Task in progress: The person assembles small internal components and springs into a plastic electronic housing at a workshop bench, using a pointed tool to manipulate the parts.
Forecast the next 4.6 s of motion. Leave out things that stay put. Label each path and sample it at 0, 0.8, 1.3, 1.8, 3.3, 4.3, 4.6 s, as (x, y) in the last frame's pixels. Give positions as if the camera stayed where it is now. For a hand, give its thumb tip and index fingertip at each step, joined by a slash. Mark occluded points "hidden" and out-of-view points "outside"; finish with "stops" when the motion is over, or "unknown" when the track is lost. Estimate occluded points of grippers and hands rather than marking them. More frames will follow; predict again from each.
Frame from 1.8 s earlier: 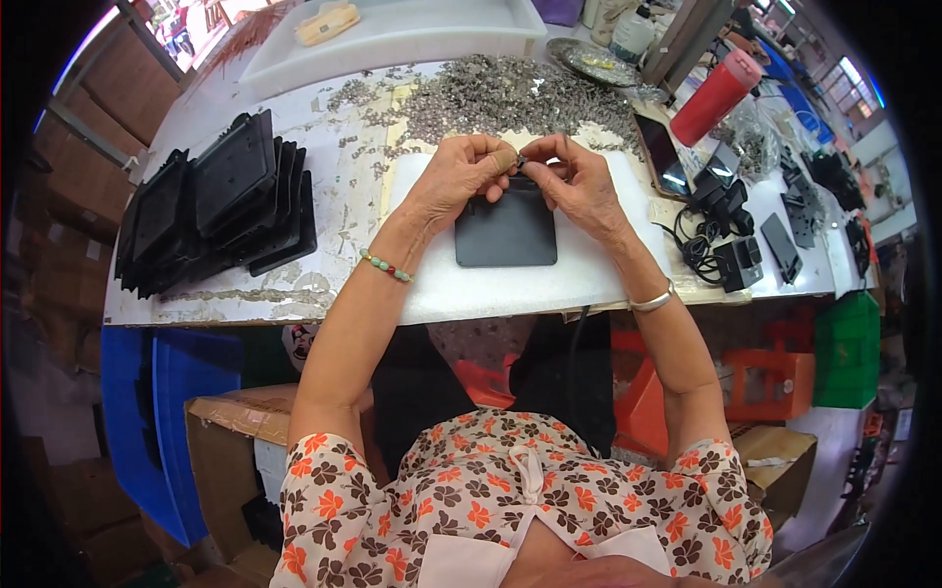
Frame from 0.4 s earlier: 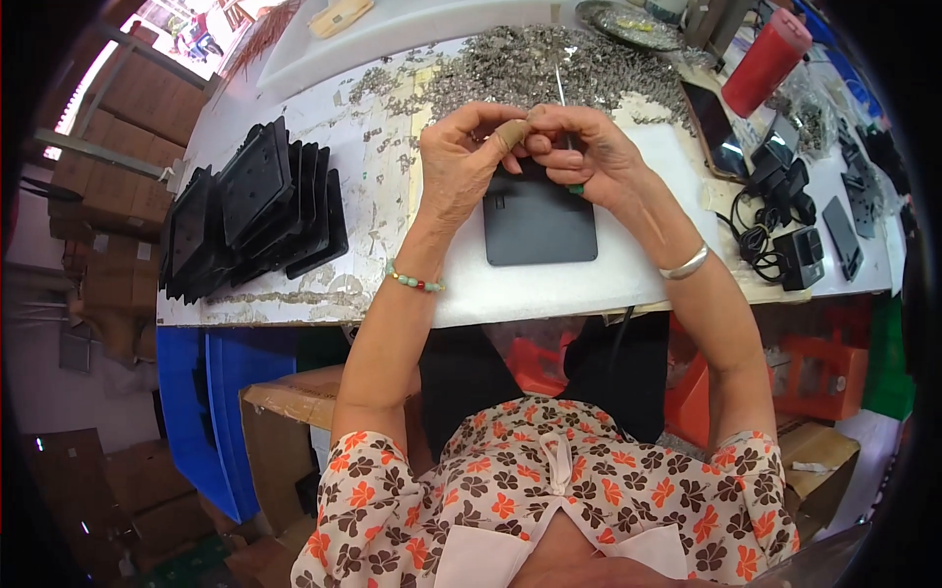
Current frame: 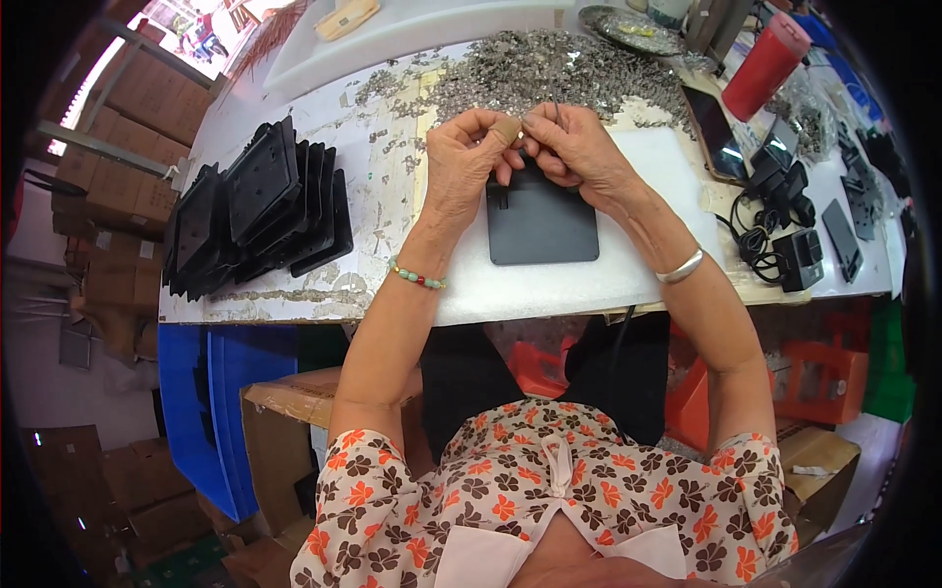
thin green-handled screwdriver: (562, 132) (582, 103) (576, 105) hidden (526, 164) stops
small metal battery contact: (521, 134) (490, 124) (492, 159) stops
left hand: (515, 126)/(517, 128) (492, 128)/(487, 122) (489, 168)/(488, 158) (490, 175)/(489, 161) stops
right hand: (524, 119)/(535, 141) (548, 100)/(542, 114) (545, 102)/(541, 119) (524, 114)/(517, 136) (545, 165)/(521, 164) stops

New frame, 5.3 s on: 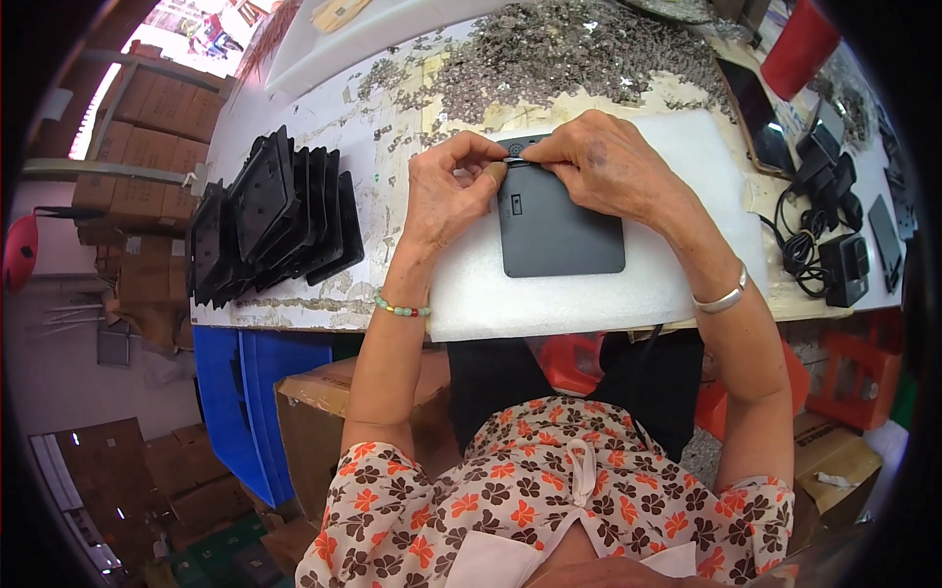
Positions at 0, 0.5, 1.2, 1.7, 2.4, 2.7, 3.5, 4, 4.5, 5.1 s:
right hand: (562, 164)/(534, 161) (562, 159)/(532, 160) (563, 159)/(535, 157) (558, 168)/(555, 173) (559, 170)/(555, 173) (563, 170)/(554, 174) (562, 162)/(537, 162) (562, 171)/(529, 161) (548, 178)/(549, 177) (537, 182)/(537, 170)

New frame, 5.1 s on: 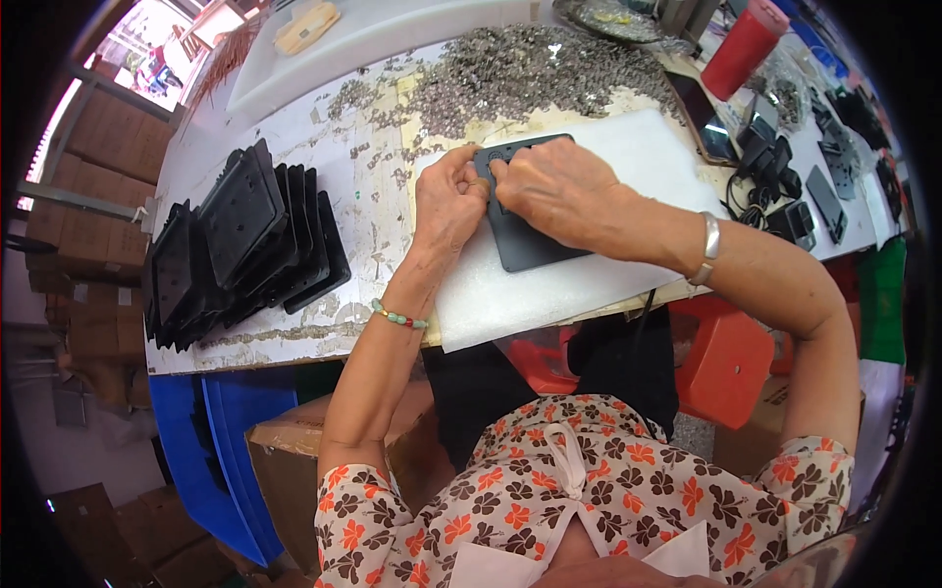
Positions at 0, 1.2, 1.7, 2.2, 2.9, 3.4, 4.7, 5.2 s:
black plastic housing: (537, 203) (542, 203) (541, 203) (539, 203) (569, 192) stops
thin green-handled screwdriver: hidden (620, 84) (613, 90) (618, 79) (636, 72) (600, 98) (592, 111) (588, 116)
small metal battery contact: hidden hidden hidden hidden (599, 84) (556, 114) (566, 137) (562, 140)
left hand: (482, 186)/(485, 159) (487, 180)/(487, 155) (484, 182)/(484, 154) (485, 181)/(484, 156) (518, 166)/(520, 147) (547, 125)/(546, 116) (549, 148)/(551, 126) (552, 146)/(548, 127)
right hand: (526, 188)/(522, 179) (604, 94)/(609, 91) (601, 103)/(607, 105) (615, 93)/(615, 86) (605, 82)/(599, 78) (565, 113)/(565, 117) (578, 138)/(575, 128) (574, 140)/(581, 132)

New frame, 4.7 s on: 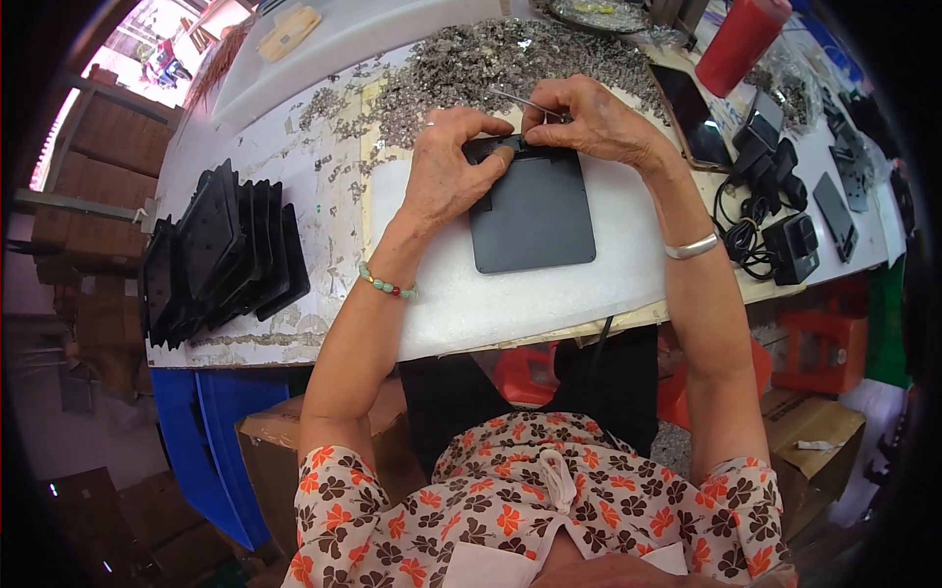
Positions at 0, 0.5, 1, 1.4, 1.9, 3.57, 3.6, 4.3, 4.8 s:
thin green-handled screwdriver: (551, 112) (546, 118) (547, 112) (555, 98) (569, 146) (595, 123) (597, 123) (558, 101) (587, 78)
left hand: (502, 156)/(505, 131) (506, 153)/(503, 132) (500, 151)/(509, 144) (500, 162)/(510, 159) (502, 156)/(506, 140) (503, 157)/(511, 141) (503, 157)/(512, 140) (508, 158)/(503, 142) (503, 157)/(498, 147)
right hand: (533, 143)/(533, 132) (529, 146)/(539, 136) (531, 147)/(540, 140) (539, 110)/(527, 104) (572, 154)/(545, 140) (601, 128)/(575, 114) (601, 122)/(575, 108) (552, 107)/(560, 102) (555, 83)/(567, 99)

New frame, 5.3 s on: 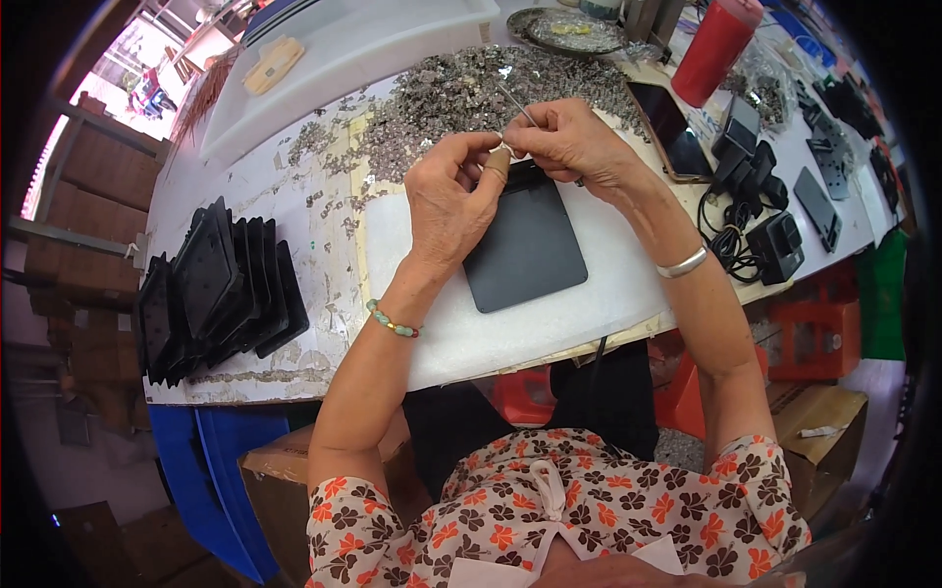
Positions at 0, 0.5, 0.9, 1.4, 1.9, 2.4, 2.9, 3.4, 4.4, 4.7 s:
thin green-handled screwdriver: (537, 126) (555, 133) (556, 130) (555, 130) (547, 137) (557, 138) (530, 145) (524, 157) (554, 143) (554, 144)
small metal spring contact: (502, 143) (509, 158) (513, 152) (512, 149) (508, 159) (518, 161) (510, 149) (515, 164) (542, 178) (546, 179)
left hand: (507, 162)/(496, 145) (502, 162)/(500, 155) (513, 170)/(507, 154) (517, 170)/(506, 153) (501, 163)/(504, 162) (508, 162)/(513, 153) (498, 157)/(492, 148) (509, 174)/(505, 169) (535, 191)/(537, 181) (537, 189)/(536, 182)
right hand: (509, 140)/(518, 152) (522, 154)/(519, 151) (525, 153)/(520, 147) (521, 149)/(514, 145) (515, 154)/(522, 161) (527, 160)/(532, 164) (527, 152)/(531, 140) (524, 164)/(534, 150) (555, 169)/(556, 179) (554, 169)/(557, 178)

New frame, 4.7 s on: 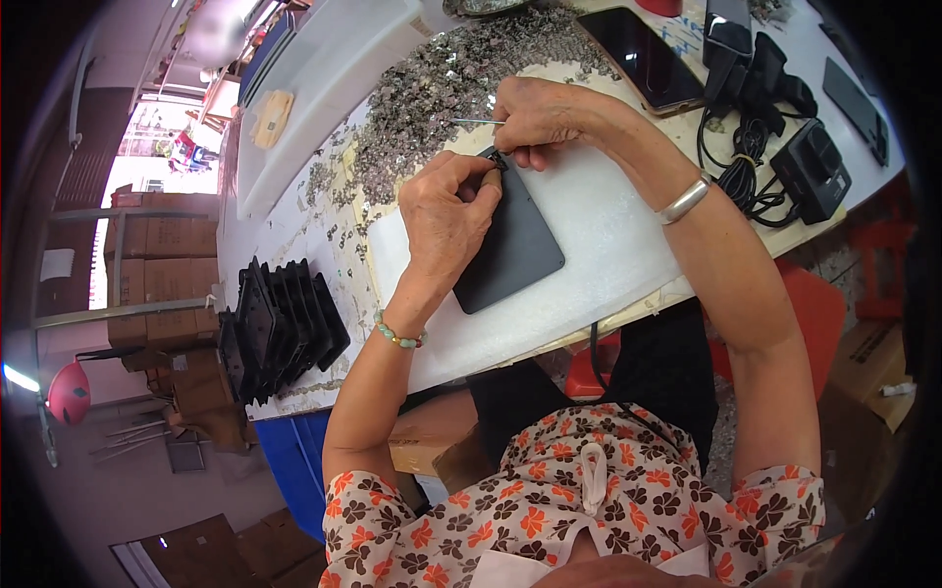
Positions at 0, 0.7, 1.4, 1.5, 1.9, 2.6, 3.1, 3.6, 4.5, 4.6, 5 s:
thin green-handled screwdriver: (502, 122) (502, 122) (503, 122) (504, 123) (509, 125) (504, 116) (448, 129) (441, 205) (452, 209) stops
left hand: (492, 178)/(490, 171) (491, 178)/(491, 170) (489, 170)/(490, 162) (487, 170)/(487, 164) (492, 172)/(490, 170) (475, 172)/(467, 153) (437, 241)/(427, 225) (435, 242)/(430, 226) (437, 243)/(434, 229) stops
right hand: (511, 149)/(519, 155) (509, 149)/(515, 157) (509, 144)/(517, 156) (504, 148)/(516, 158) (506, 159)/(521, 158) (485, 128)/(500, 143) (458, 132)/(427, 128) (466, 218)/(445, 213) stops

